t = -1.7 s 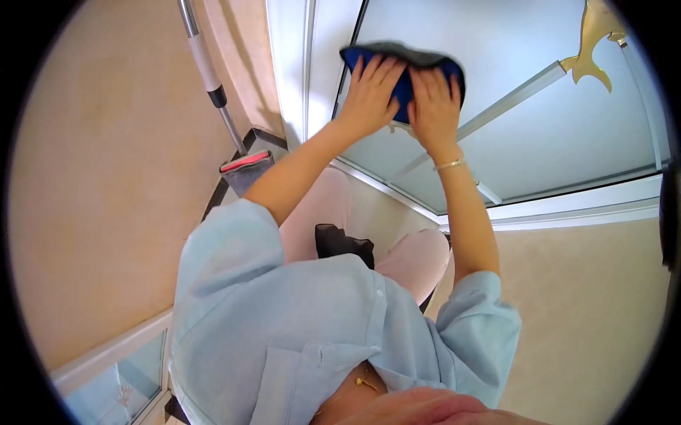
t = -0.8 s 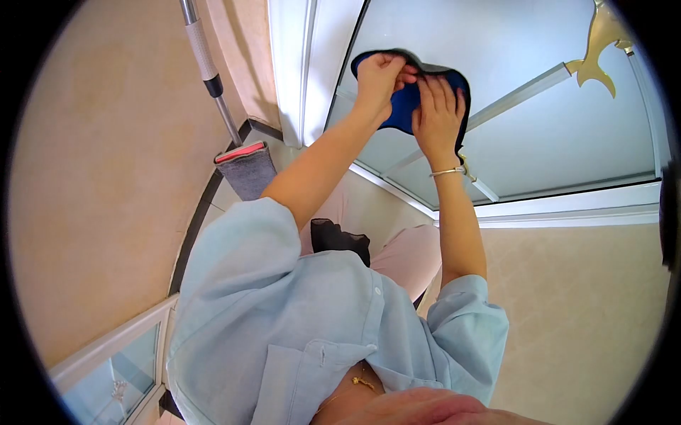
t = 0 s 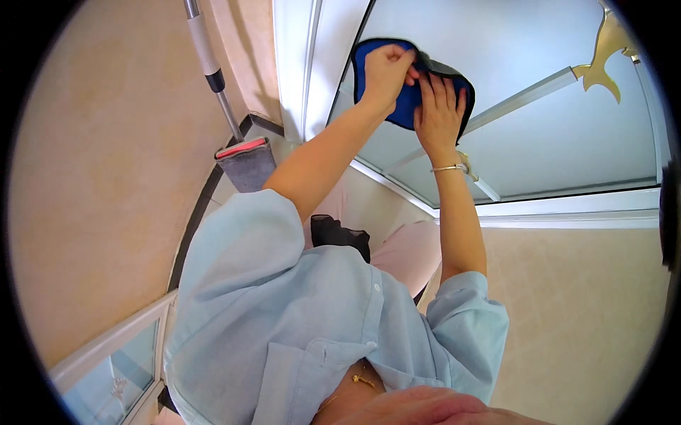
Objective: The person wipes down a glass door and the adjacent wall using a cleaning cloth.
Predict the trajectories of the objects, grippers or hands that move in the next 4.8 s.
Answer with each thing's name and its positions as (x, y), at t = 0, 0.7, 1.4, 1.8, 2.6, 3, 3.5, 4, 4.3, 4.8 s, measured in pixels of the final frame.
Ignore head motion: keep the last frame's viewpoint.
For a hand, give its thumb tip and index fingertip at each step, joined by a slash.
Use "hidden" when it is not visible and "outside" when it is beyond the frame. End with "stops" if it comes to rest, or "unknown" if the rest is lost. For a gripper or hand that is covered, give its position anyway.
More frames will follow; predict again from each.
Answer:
blue and gray cleaning cloth: (412, 88) (393, 88) (392, 83) (403, 26) outside outside (300, 95) (316, 102) (337, 56) (362, 65)
left hand: (412, 53)/(413, 61) (377, 47)/(383, 57) (384, 46)/(386, 55) (403, 25)/outside outside (306, 8)/outside (300, 95)/(279, 87) (325, 113)/(318, 102) (334, 69)/(326, 55) (357, 82)/(356, 60)
right hand: (421, 107)/(419, 74) (407, 104)/(398, 72) (407, 104)/(398, 71) (414, 23)/outside outside outside (302, 101)/(285, 91) (316, 110)/(308, 107) (338, 60)/(322, 49) (370, 70)/(348, 48)

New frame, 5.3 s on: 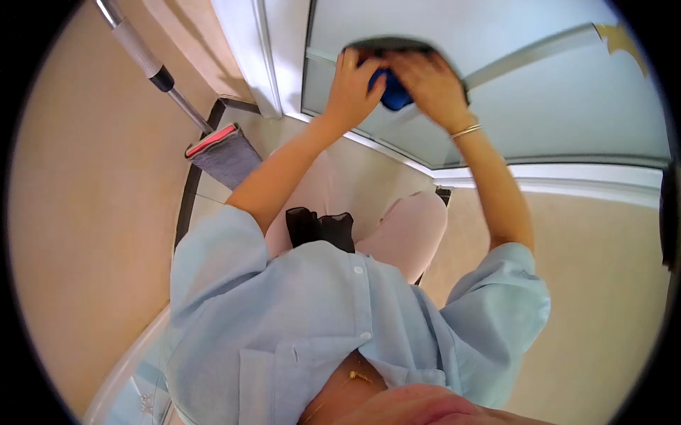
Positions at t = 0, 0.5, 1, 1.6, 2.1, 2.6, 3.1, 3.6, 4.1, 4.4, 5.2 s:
blue and gray cleaning cloth: (397, 72) (512, 68) (446, 122) (490, 113) (490, 109) (483, 99) (452, 106) (477, 96) (472, 98) (484, 96) (517, 63)
left hand: (382, 78)/(386, 64) (511, 42)/(540, 21) (424, 124)/(445, 120) (481, 118)/(498, 105) (486, 121)/(504, 101) (472, 104)/(488, 79) (444, 103)/(457, 79) (480, 110)/(485, 80) (476, 115)/(480, 85) (489, 103)/(490, 70) (516, 70)/(512, 18)
right hand: (409, 80)/(391, 56) (530, 56)/(541, 21) (454, 136)/(448, 122) (487, 120)/(494, 101) (479, 119)/(497, 105) (472, 108)/(484, 89) (440, 111)/(443, 92) (460, 107)/(477, 87) (456, 113)/(475, 91) (467, 99)/(488, 78) (486, 52)/(502, 23)

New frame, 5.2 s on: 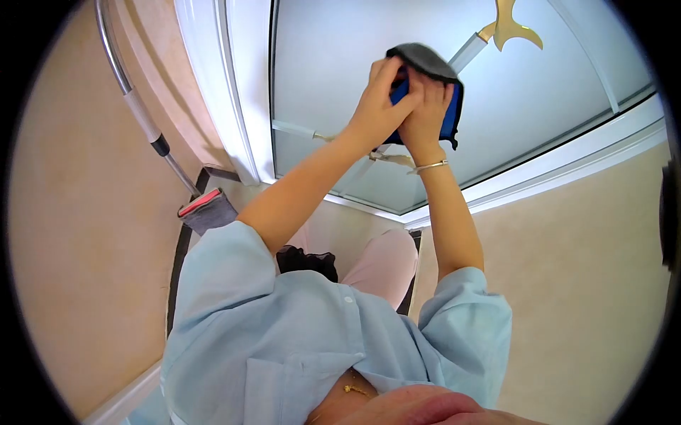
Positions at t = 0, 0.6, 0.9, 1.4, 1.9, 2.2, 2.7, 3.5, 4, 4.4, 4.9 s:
blue and gray cleaning cloth: (420, 91) (429, 57) outside (519, 29) (550, 113) (478, 147) (524, 138) (470, 178) (406, 173) (430, 144) (421, 157)
left hand: (417, 98)/(406, 58) (423, 55)/(402, 15) outside (538, 19)/outside (575, 109)/(600, 97) (485, 152)/(511, 145) (537, 141)/(563, 126) (473, 187)/(489, 181) (401, 189)/(416, 179) (422, 148)/(442, 132) (411, 157)/(433, 145)
right hand: (398, 92)/(403, 65) (407, 55)/(411, 22) outside (530, 20)/outside (566, 100)/(592, 91) (476, 146)/(499, 137) (532, 133)/(552, 120) (470, 170)/(494, 175) (398, 178)/(420, 174) (419, 151)/(445, 137) (410, 166)/(433, 150)

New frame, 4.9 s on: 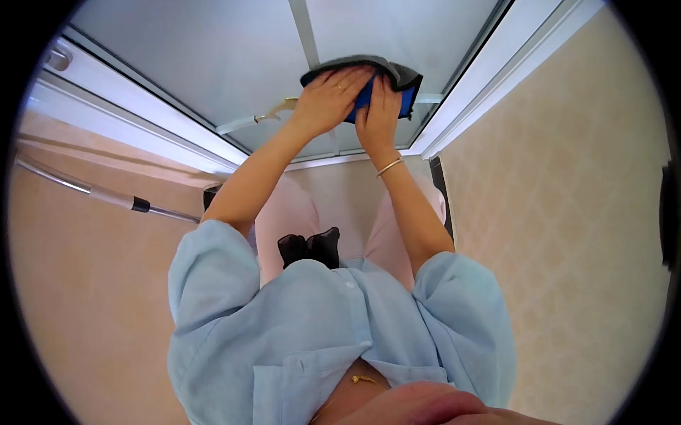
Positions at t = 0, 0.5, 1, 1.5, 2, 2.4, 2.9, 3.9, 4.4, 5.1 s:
blue and gray cleaning cloth: (364, 88) (343, 98) (380, 69) (319, 91) (322, 75) (292, 67) (281, 109) (227, 111) (249, 68) (423, 71)
left hand: (352, 94)/(367, 68) (328, 114)/(336, 85) (378, 82)/(393, 53) (308, 109)/(302, 81) (317, 96)/(315, 65) (293, 82)/(267, 53) (284, 127)/(262, 107) (266, 121)/(231, 117) (265, 78)/(228, 61) (408, 79)/(426, 57)
right hand: (361, 103)/(375, 74) (341, 116)/(342, 87) (375, 83)/(393, 54) (313, 106)/(308, 86) (327, 97)/(321, 67) (299, 75)/(285, 52) (284, 111)/(272, 103) (217, 122)/(188, 121) (247, 57)/(212, 52) (420, 53)/(453, 34)

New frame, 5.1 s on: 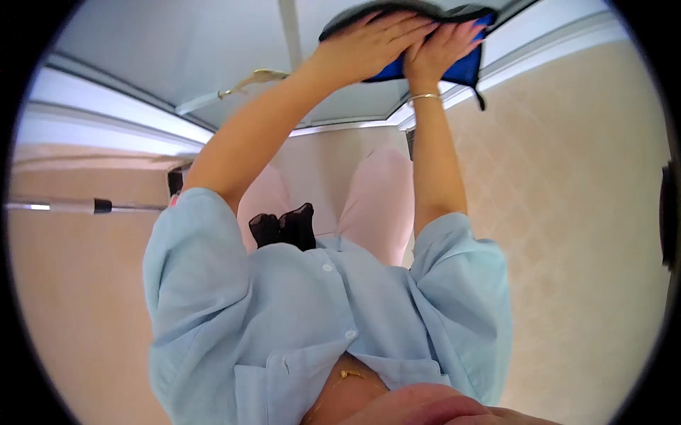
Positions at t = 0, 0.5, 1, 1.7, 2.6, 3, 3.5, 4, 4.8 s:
blue and gray cleaning cloth: (415, 44) (389, 75) (463, 17) hidden (399, 84) (340, 97) (331, 35) (347, 73) (313, 52)
left hand: (397, 51)/(421, 28) (372, 83)/(398, 66) (465, 19)/(500, 5) unknown
right hand: (414, 23)/(456, 7) (396, 72)/(429, 55) (475, 31)/(518, 16) unknown

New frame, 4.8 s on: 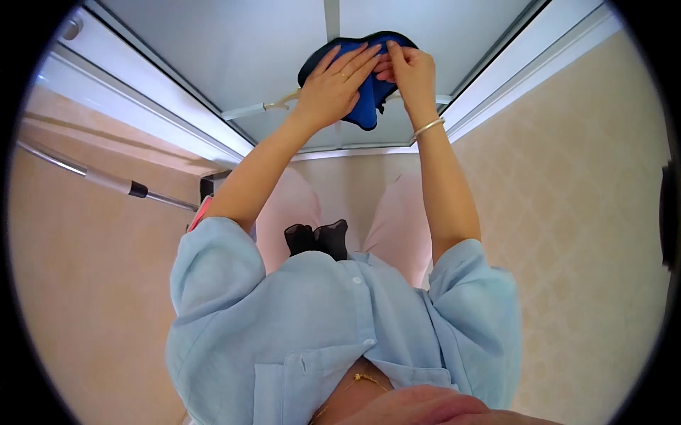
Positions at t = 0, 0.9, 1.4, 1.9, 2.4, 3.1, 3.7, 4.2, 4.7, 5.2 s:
blue and gray cleaning cloth: (359, 74) (334, 81) (323, 75) (302, 83) (281, 72) (389, 92) (404, 97) (289, 34) (257, 79) (187, 25)
left hand: (354, 88)/(379, 59) (331, 84)/(341, 49) (327, 93)/(336, 56) (302, 92)/(297, 51) (285, 84)/(278, 45) (393, 105)/(406, 70) (409, 111)/(421, 77) (307, 28)/outside (272, 86)/(229, 60) (183, 16)/(143, 7)
right hand: (392, 45)/(381, 61) (349, 35)/(340, 58) (344, 47)/(333, 72) (302, 40)/(296, 66) (286, 36)/(278, 63) (409, 64)/(395, 80) (423, 71)/(413, 83) outside (250, 50)/(244, 53) (171, 22)/(143, 6)

